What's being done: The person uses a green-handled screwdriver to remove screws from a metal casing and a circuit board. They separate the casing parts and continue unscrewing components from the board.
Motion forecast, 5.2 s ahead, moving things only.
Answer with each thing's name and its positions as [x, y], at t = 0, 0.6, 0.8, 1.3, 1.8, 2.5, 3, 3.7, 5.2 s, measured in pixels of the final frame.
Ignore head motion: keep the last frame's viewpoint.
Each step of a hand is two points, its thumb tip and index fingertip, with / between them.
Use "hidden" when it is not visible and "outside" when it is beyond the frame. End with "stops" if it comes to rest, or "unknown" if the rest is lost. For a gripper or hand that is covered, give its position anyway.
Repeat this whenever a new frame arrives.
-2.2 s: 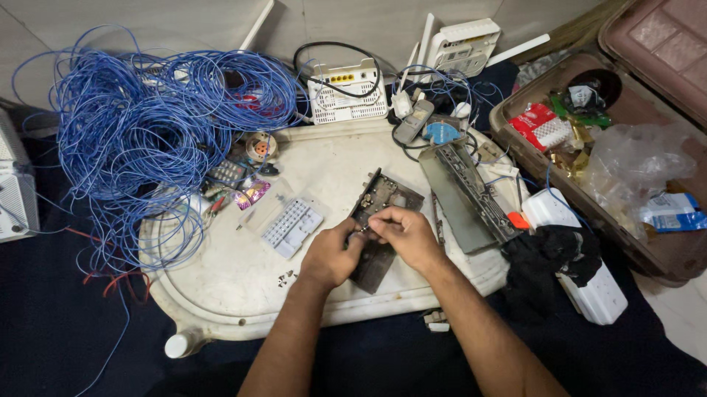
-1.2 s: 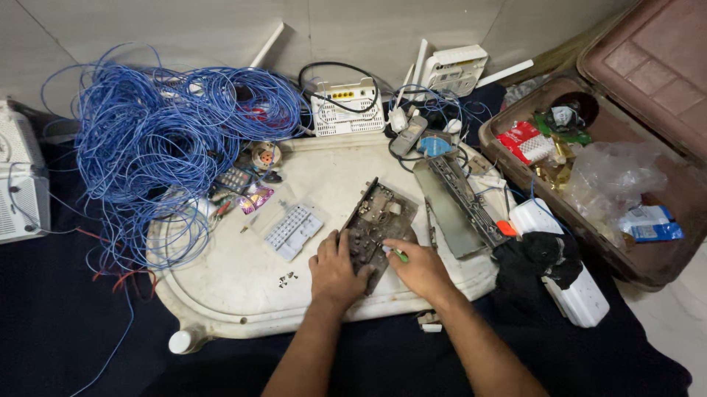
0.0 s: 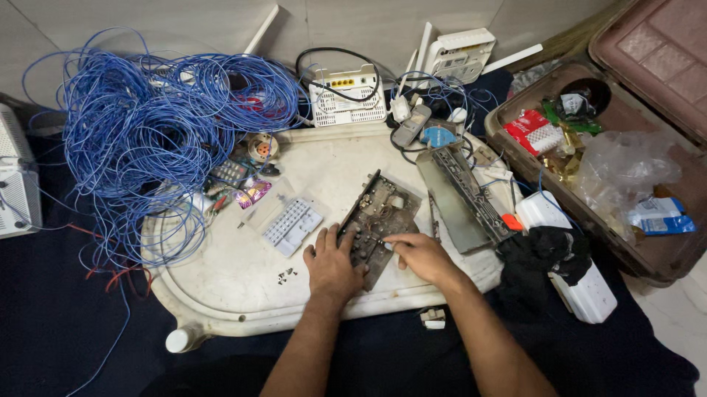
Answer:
green-handled screwdriver: [390, 246] [387, 250] [400, 246] [398, 246] [400, 248] hidden hidden [398, 240] [398, 233]
left hand: [367, 272]/[351, 228] [367, 272]/[351, 228] [370, 268]/[346, 222] [376, 260]/[364, 223] [374, 255]/[363, 225] [374, 255]/[364, 228] [373, 255]/[361, 241] [372, 254]/[361, 242] [367, 278]/[344, 231]
right hand: [395, 246]/[384, 241] [390, 250]/[381, 245] [402, 251]/[395, 244] [405, 251]/[394, 245] [401, 251]/[394, 245] [386, 249]/[394, 247] [383, 225]/[386, 227] [400, 244]/[396, 236] [380, 241]/[383, 235]

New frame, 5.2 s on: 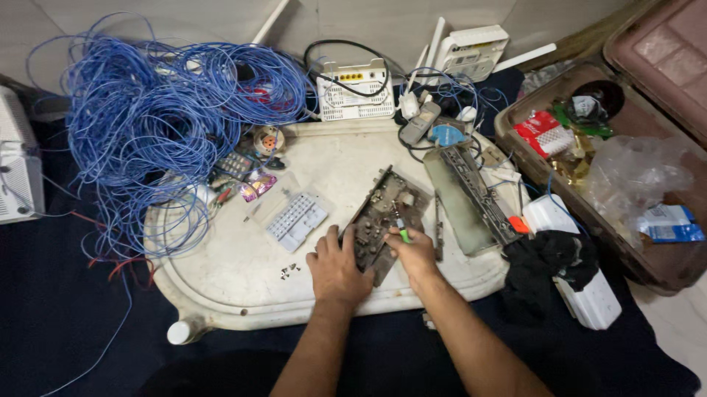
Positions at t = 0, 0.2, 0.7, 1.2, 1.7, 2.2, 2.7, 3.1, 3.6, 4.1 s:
green-handled screwdriver: [402, 229] [402, 229] [401, 228] [392, 237] [390, 229] [377, 221] [378, 219] [382, 215] [376, 229] [374, 270]
dark metal casing tray: [384, 221] [384, 221] [389, 211] [388, 221] [389, 231] [389, 234] [390, 233] [391, 234] [384, 233] [379, 231]
dusty brown circuit board: [369, 237] [368, 236] [373, 229] [372, 237] [371, 245] [370, 249] [370, 248] [369, 242] [357, 248] [354, 240]
narrow circuit strip with ribbon cable: [439, 226] [439, 226] [433, 219] [433, 234] [442, 241] stops
left hand: [372, 274]/[349, 226] [368, 270]/[346, 226] [379, 264]/[355, 224] [377, 251]/[356, 230] [369, 267]/[362, 230] [373, 268]/[359, 226] [373, 270]/[363, 226] [370, 256]/[352, 218] [325, 243]/[320, 234] [333, 254]/[320, 229]
right hand: [384, 237]/[387, 231] [383, 237]/[387, 231] [380, 240]/[388, 226] [383, 240]/[391, 231] [389, 232]/[390, 221] [371, 226]/[373, 218] [375, 227]/[370, 219] [376, 222]/[375, 216] [371, 231]/[374, 216] [366, 274]/[372, 270]

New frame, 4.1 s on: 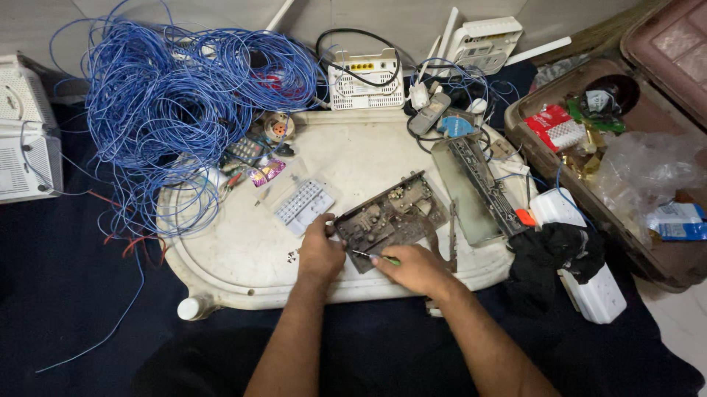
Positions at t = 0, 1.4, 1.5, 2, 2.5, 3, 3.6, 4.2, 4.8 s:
green-handled screwdriver: [382, 258] [367, 260] [364, 262] [364, 266] [386, 245] [394, 252] [386, 249] [388, 242] [387, 254]
left hand: [343, 242]/[331, 216] [342, 246]/[331, 218] [342, 245]/[331, 217] [342, 243]/[331, 216] [343, 243]/[331, 214] [342, 244]/[331, 216] [341, 244]/[331, 215] [347, 245]/[334, 207] [350, 247]/[350, 229]
right hand: [374, 262]/[381, 258] [366, 265]/[369, 259] [365, 269]/[368, 261] [364, 273]/[369, 261] [374, 245]/[375, 246] [370, 243]/[379, 238] [365, 247]/[370, 243] [369, 245]/[377, 242] [384, 257]/[389, 249]

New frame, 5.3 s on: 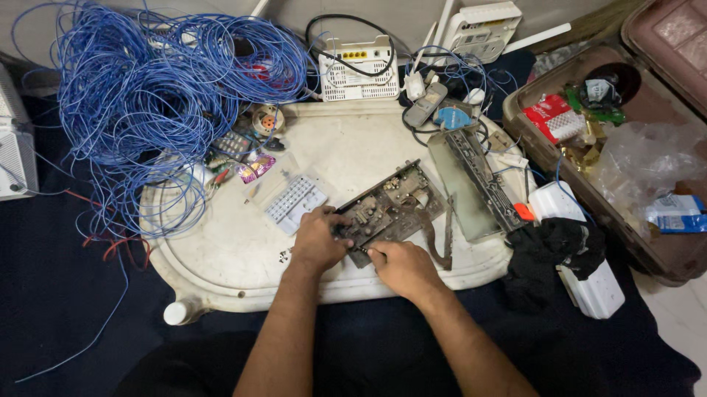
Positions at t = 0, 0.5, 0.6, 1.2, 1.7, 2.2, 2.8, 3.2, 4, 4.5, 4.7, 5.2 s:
green-handled screwdriver: [372, 253] [375, 253] [372, 254] [377, 252] [377, 251] [375, 252] [386, 252] [386, 250] [382, 240] [387, 235] stops
left hand: [350, 247]/[348, 224] [350, 248]/[350, 225] [350, 247]/[350, 224] [351, 245]/[350, 220] [351, 247]/[350, 222] [351, 246]/[349, 222] [342, 241]/[342, 219] [342, 241]/[343, 221] [345, 232]/[346, 208] [343, 237]/[350, 212] [348, 236]/[351, 211] [367, 253]/[340, 199]
right hand: [371, 253]/[371, 250] [371, 255]/[370, 251] [371, 256]/[369, 252] [372, 255]/[370, 248] [372, 255]/[370, 249] [374, 254]/[372, 248] [363, 245]/[365, 242] [363, 246]/[363, 240] [362, 241]/[368, 241] [367, 234]/[369, 231] [366, 228]/[372, 226] [368, 225]/[376, 223]

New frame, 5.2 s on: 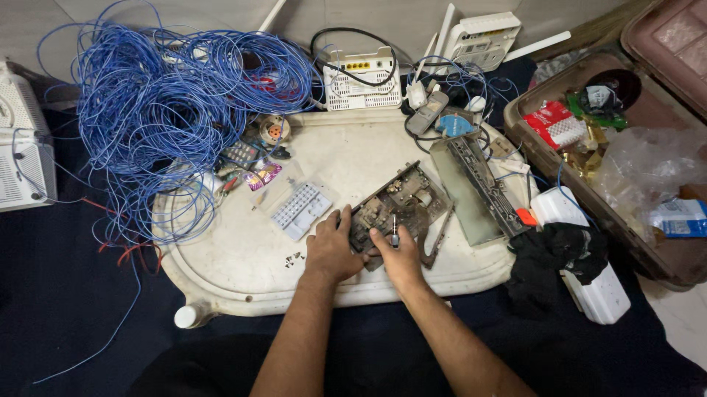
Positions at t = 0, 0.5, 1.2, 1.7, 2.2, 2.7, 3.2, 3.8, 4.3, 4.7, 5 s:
green-handled screwdriver: [395, 239] [397, 240] [398, 246] [395, 245] [394, 240] [397, 250] [392, 254] [392, 253] [401, 246] [422, 247] [453, 242]
dusty brown circuit board: [374, 223] [375, 221] [373, 217] [372, 219] [370, 219] [374, 222] [373, 223] [372, 223] [380, 219] [396, 221] [420, 249]
left hand: [373, 260]/[346, 206] [370, 263]/[346, 204] [369, 255]/[340, 225] [370, 257]/[334, 209] [365, 256]/[332, 212] [364, 253]/[337, 209] [361, 254]/[335, 212] [364, 257]/[333, 211] [363, 257]/[337, 211] [362, 252]/[339, 206] [353, 241]/[330, 201]
right hand: [373, 231]/[381, 229] [377, 231]/[379, 229] [379, 225]/[382, 224] [375, 228]/[378, 228] [375, 228]/[382, 223] [381, 226]/[385, 224] [376, 222]/[375, 231] [371, 231]/[376, 233] [389, 218]/[388, 222] [406, 215]/[405, 224] [423, 243]/[435, 238]

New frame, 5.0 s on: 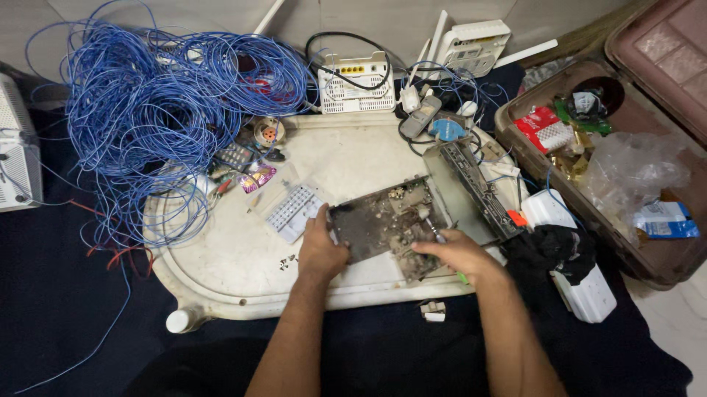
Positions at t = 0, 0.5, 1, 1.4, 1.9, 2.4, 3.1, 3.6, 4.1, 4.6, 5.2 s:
green-handled screwdriver: [445, 245] [424, 251] [445, 218] [417, 212] [415, 217] [435, 213] [421, 223] [413, 227] [440, 215] [429, 215] [435, 209]
dark metal casing tray: [383, 222] [375, 211] [375, 206] [373, 206] [372, 215] [373, 214] [361, 213] [352, 216] [358, 213] [358, 217] [357, 219]
dusty brown circuit board: [412, 251] [388, 255] [383, 250] [381, 252] [378, 255] [382, 254] [366, 245] [342, 246] [344, 259] stops
clear plastic screwdriver bit case: [293, 212] [286, 205] stops
narrow circuit strip with ribbon cable: [445, 238] [445, 238] [445, 238] [445, 238] [445, 238] [445, 238] [453, 252] [453, 256] [468, 220] [480, 174] [487, 172]
left hand: [346, 243]/[324, 203] [329, 225]/[321, 200] [364, 248]/[365, 225] [363, 244]/[366, 220] [348, 237]/[345, 204] [382, 252]/[352, 226] [377, 263]/[353, 219] [363, 276]/[338, 227] [401, 234]/[401, 210] [401, 229]/[402, 220] [395, 232]/[400, 217]
right hand: [416, 246]/[427, 241] [401, 255]/[402, 253] [429, 222]/[434, 211] [410, 216]/[410, 195] [407, 224]/[411, 204] [415, 221]/[430, 197] [408, 236]/[416, 229] [403, 238]/[412, 231] [425, 215]/[430, 208] [414, 222]/[423, 210] [417, 210]/[425, 202]

